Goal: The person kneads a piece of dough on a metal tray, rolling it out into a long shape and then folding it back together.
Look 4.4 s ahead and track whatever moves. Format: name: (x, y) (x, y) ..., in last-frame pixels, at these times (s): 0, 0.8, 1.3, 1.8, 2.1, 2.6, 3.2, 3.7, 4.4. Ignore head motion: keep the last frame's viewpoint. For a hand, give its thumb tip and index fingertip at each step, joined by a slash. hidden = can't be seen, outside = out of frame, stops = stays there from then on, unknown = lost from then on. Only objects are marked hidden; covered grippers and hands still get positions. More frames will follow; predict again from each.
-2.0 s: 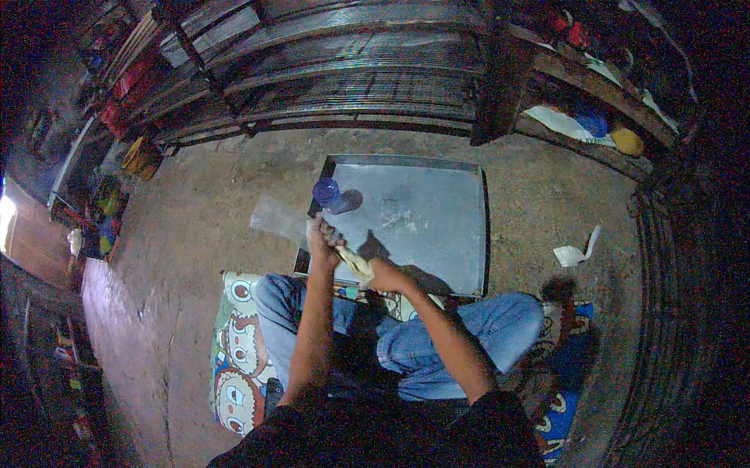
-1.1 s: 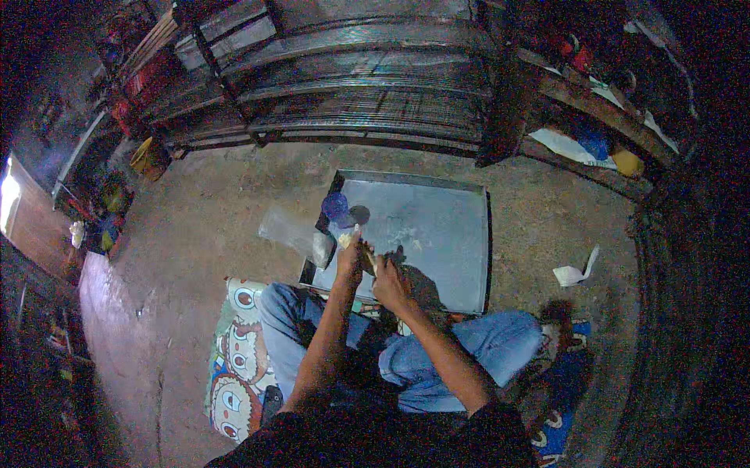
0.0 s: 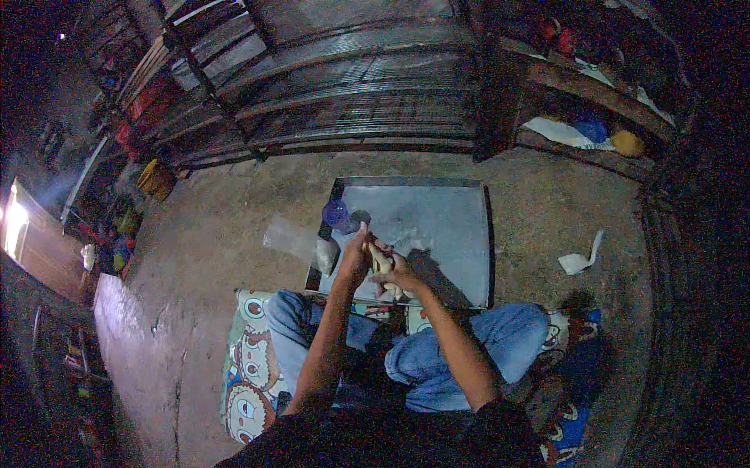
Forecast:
pale dough piece: (382, 262) (373, 257) (369, 269) (369, 269) (363, 261) (368, 270) (364, 258) (369, 250) (375, 251)
left hand: (362, 226)/(377, 241) (366, 249)/(372, 246) (350, 232)/(359, 241) (345, 224)/(353, 247) (323, 217)/(336, 230) (340, 224)/(343, 248) (330, 207)/(336, 226) (330, 200)/(336, 225) (352, 218)/(363, 229)
right hand: (371, 274)/(375, 264) (368, 273)/(367, 266) (369, 295)/(374, 278) (369, 285)/(377, 275) (362, 291)/(379, 282) (365, 295)/(377, 276) (372, 282)/(383, 271) (376, 261)/(387, 253) (371, 272)/(380, 259)

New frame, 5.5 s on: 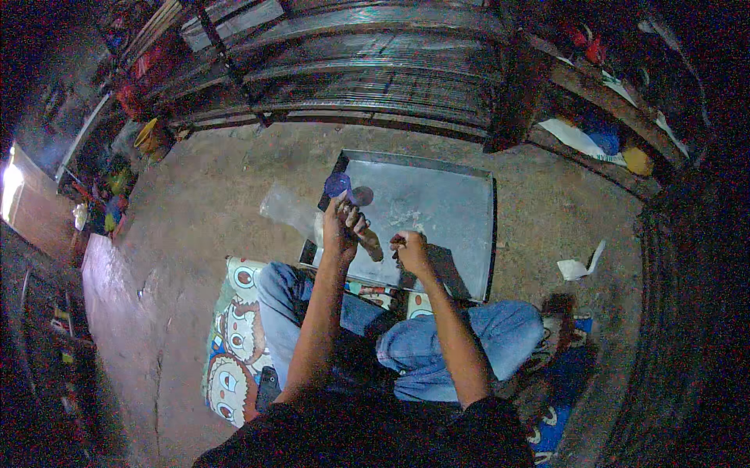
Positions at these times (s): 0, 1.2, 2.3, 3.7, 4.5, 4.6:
pale dough piece: (366, 238) (398, 260) (412, 265) (415, 236) (421, 220) (423, 219)
left hand: (341, 196)/(346, 201) (389, 259)/(389, 253) (407, 273)/(406, 257) (417, 249)/(412, 230) (416, 227)/(416, 208) (416, 228)/(417, 209)
right hand: (396, 245)/(394, 239) (407, 260)/(409, 257) (416, 289)/(419, 266) (424, 266)/(424, 241) (426, 249)/(424, 219) (429, 243)/(427, 214)

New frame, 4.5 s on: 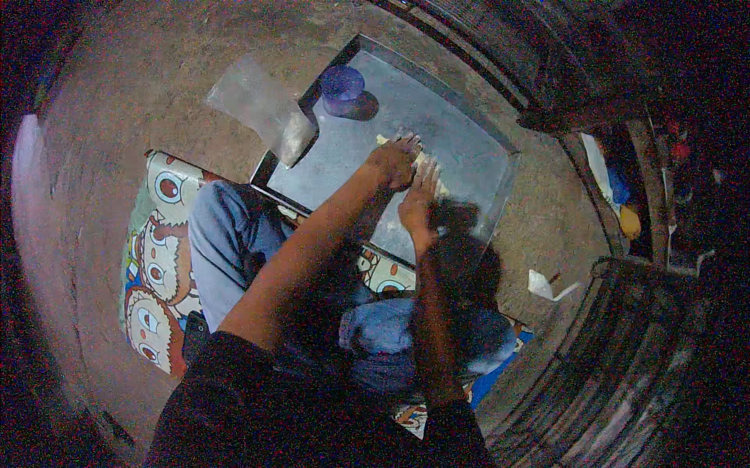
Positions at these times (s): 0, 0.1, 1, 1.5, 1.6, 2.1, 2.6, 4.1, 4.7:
pale dough piece: (418, 161) (422, 162) (433, 145) (436, 133) (440, 133) (436, 142) (431, 161) (407, 184) (410, 200)
left hand: (411, 167)/(418, 143) (411, 169)/(419, 146) (423, 159)/(431, 132) (435, 139)/(436, 116) (438, 139)/(437, 116) (420, 161)/(426, 136) (424, 173)/(430, 151) (407, 201)/(413, 184) (403, 221)/(407, 204)
right hand: (410, 197)/(424, 163) (416, 190)/(430, 159) (441, 169)/(441, 129) (430, 147)/(451, 133) (436, 143)/(450, 128) (436, 157)/(444, 139) (440, 184)/(442, 172) (421, 213)/(425, 195) (412, 230)/(415, 210)

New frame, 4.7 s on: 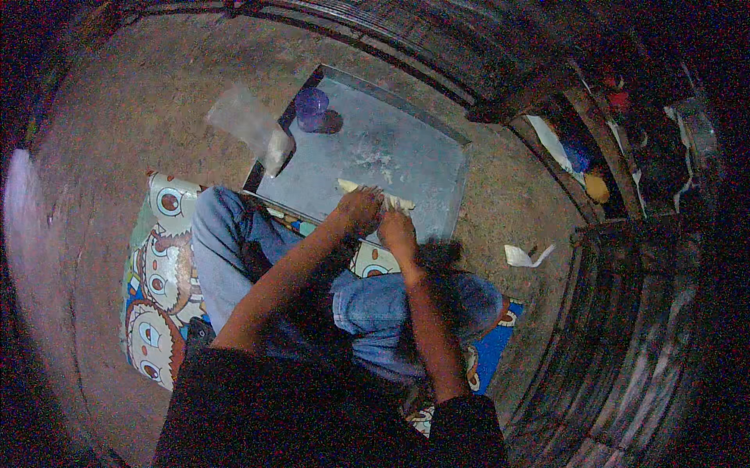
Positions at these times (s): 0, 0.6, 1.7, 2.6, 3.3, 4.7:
pale dough piece: (380, 197) (374, 217) (342, 208) (349, 185) (372, 177) (374, 143)
left hand: (376, 216)/(378, 201) (368, 221)/(367, 212) (339, 223)/(333, 196) (347, 192)/(343, 167) (366, 165)/(361, 150) (381, 150)/(377, 128)
right hand: (386, 223)/(386, 206) (379, 237)/(378, 215) (348, 225)/(354, 207) (347, 208)/(358, 183) (354, 211)/(365, 180) (381, 133)/(389, 115)

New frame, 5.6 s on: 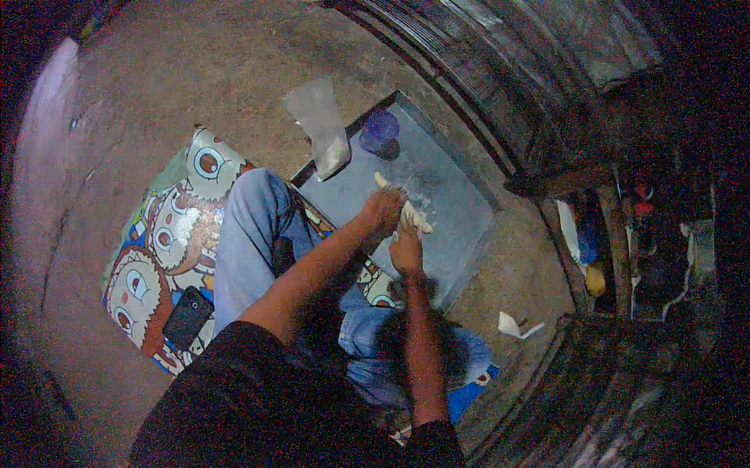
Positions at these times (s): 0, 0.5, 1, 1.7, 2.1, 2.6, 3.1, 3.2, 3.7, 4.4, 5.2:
pale dough piece: (405, 206) (397, 216) (391, 221) (389, 215) (393, 213) (398, 203) (391, 211) (394, 216) (392, 220) (386, 229) (395, 218)
left hand: (399, 211)/(402, 199) (376, 240)/(380, 230) (372, 229)/(376, 218) (369, 228)/(381, 207) (382, 221)/(394, 199) (393, 207)/(403, 187) (381, 220)/(392, 195) (379, 224)/(392, 199) (373, 232)/(386, 209) (358, 251)/(373, 230) (380, 235)/(391, 211)
right hand: (400, 238)/(401, 215) (380, 231)/(397, 209) (371, 239)/(382, 219) (372, 232)/(389, 208) (380, 219)/(402, 198) (392, 206)/(410, 187) (376, 218)/(402, 195) (377, 221)/(401, 197) (371, 232)/(395, 209) (371, 244)/(384, 225) (383, 233)/(397, 213)

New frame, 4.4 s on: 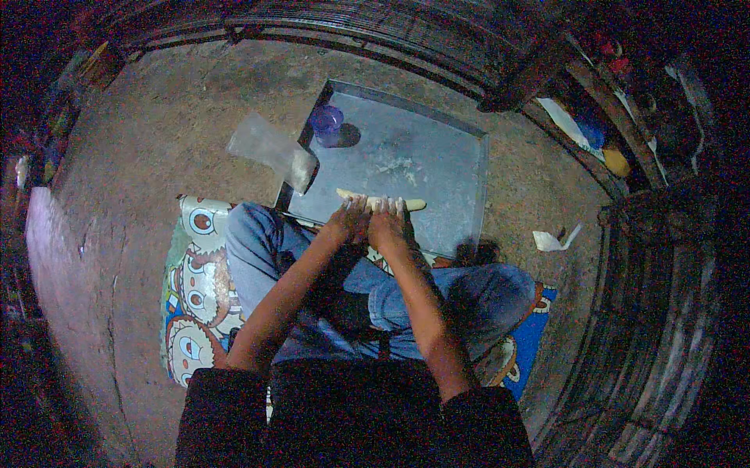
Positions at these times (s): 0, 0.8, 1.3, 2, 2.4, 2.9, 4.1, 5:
pale dough piece: (381, 202) (385, 189) (384, 189) (380, 202) (383, 203) (384, 194) (384, 198) (393, 188)
left hand: (365, 234)/(369, 209) (379, 210)/(379, 184) (375, 214)/(376, 185) (367, 231)/(372, 207) (370, 232)/(369, 212) (379, 223)/(377, 193) (373, 225)/(372, 201) (379, 183)/(382, 177)
right hand: (373, 222)/(377, 200) (381, 207)/(385, 183) (378, 213)/(384, 181) (372, 228)/(379, 198) (377, 227)/(381, 202) (383, 214)/(385, 186) (382, 216)/(385, 193) (385, 202)/(395, 177)

